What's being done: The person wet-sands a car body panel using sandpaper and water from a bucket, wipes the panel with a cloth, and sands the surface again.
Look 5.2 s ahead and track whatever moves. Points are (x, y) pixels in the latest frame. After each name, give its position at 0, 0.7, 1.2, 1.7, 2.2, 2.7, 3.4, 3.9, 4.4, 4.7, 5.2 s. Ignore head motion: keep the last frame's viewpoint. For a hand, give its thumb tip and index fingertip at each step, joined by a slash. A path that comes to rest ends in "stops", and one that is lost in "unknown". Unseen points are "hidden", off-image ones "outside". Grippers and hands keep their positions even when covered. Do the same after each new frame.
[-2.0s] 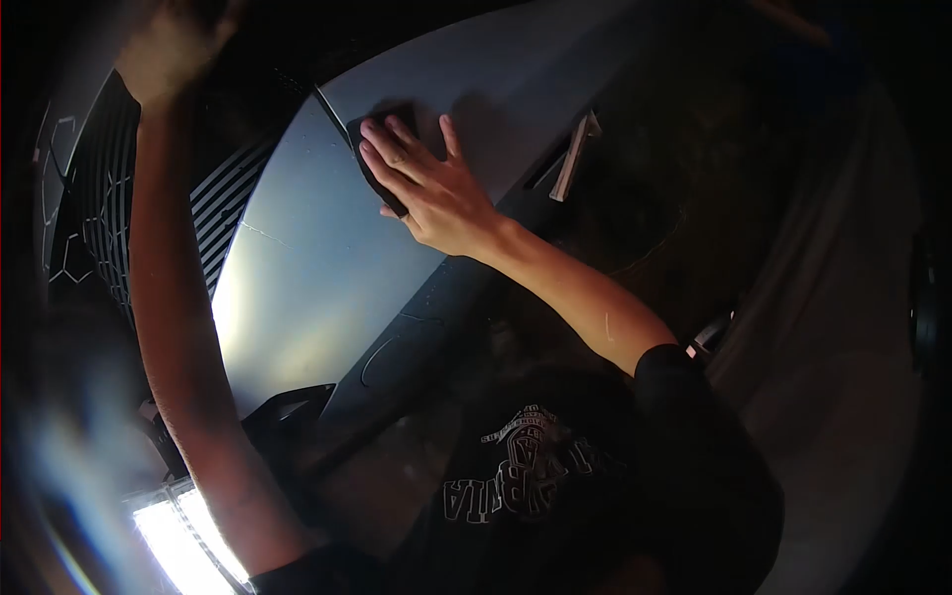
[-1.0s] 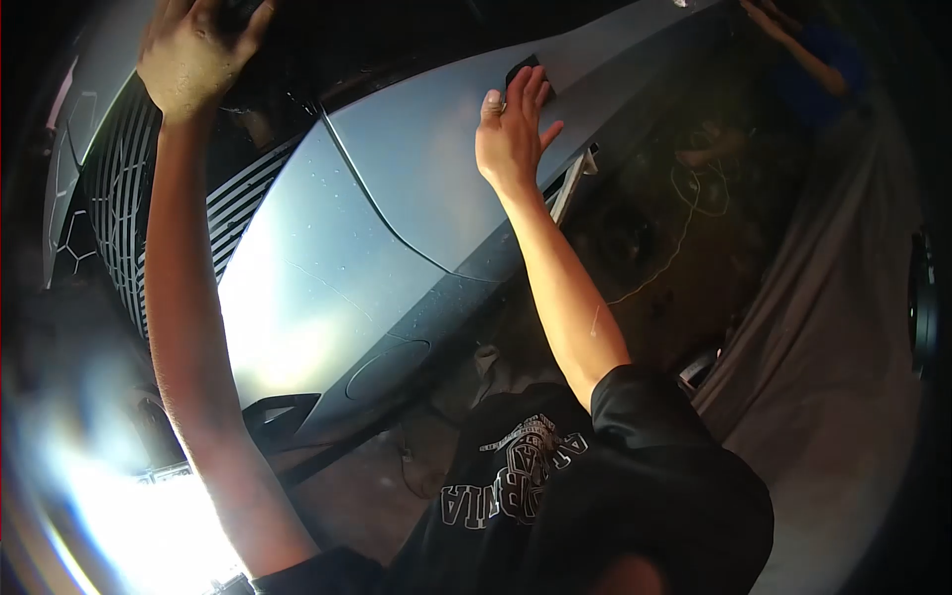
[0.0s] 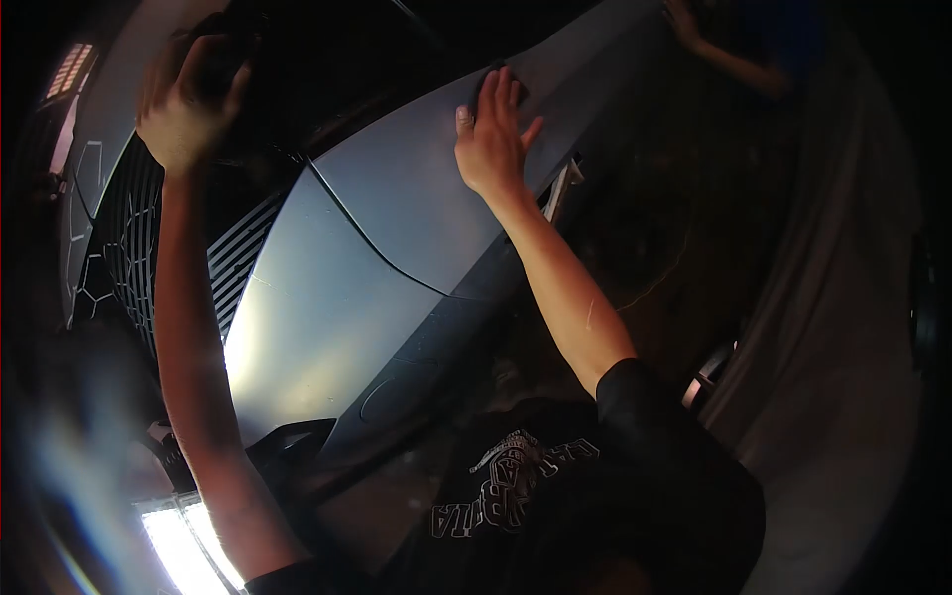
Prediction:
black sandpaper pad: (498, 89) (423, 257) (443, 229) (472, 210) (587, 106) (617, 75) (596, 78) (627, 64) (570, 121) (519, 191) (481, 209)
small dark water cup: (216, 62) (211, 81) (219, 66) (211, 71) (218, 63) (219, 59) (199, 84) (205, 74) (224, 57) (225, 68) (229, 59)
left hand: (238, 58)/(218, 44) (242, 55)/(219, 44) (248, 53)/(221, 44) (250, 48)/(220, 43) (246, 48)/(219, 43) (244, 50)/(220, 45) (221, 73)/(204, 68) (221, 67)/(207, 64) (254, 48)/(228, 40) (255, 51)/(229, 37) (260, 51)/(237, 37)
right hand: (431, 135)/(466, 86) (418, 292)/(395, 249) (413, 278)/(426, 222) (448, 233)/(476, 183) (543, 111)/(574, 97) (571, 76)/(599, 68) (568, 87)/(591, 68) (595, 55)/(615, 55) (511, 147)/(551, 126) (459, 228)/(501, 189) (455, 232)/(484, 188)

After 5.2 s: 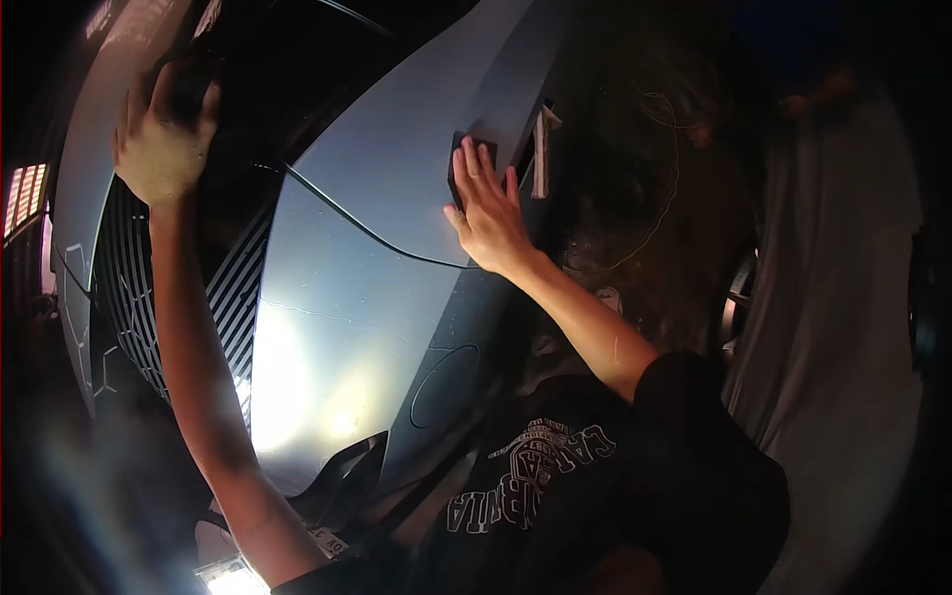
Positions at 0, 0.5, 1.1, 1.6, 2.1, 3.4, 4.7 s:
black sandpaper pad: (472, 170) (435, 232) (468, 184) (503, 99) (538, 10) (521, 61) outside
small dark water cup: (184, 89) (187, 97) (180, 107) (175, 109) (164, 125) (187, 83) outside
left hand: (212, 73)/(187, 66) (204, 80)/(177, 74) (205, 81)/(180, 79) (191, 94)/(173, 90) (182, 112)/(167, 108) (213, 63)/(185, 64) outside
right hand: (453, 200)/(468, 149) (447, 279)/(411, 239) (452, 205)/(465, 143) (482, 107)/(500, 64) (512, 27)/(530, 5) (469, 135)/(490, 88) (535, 0)/outside

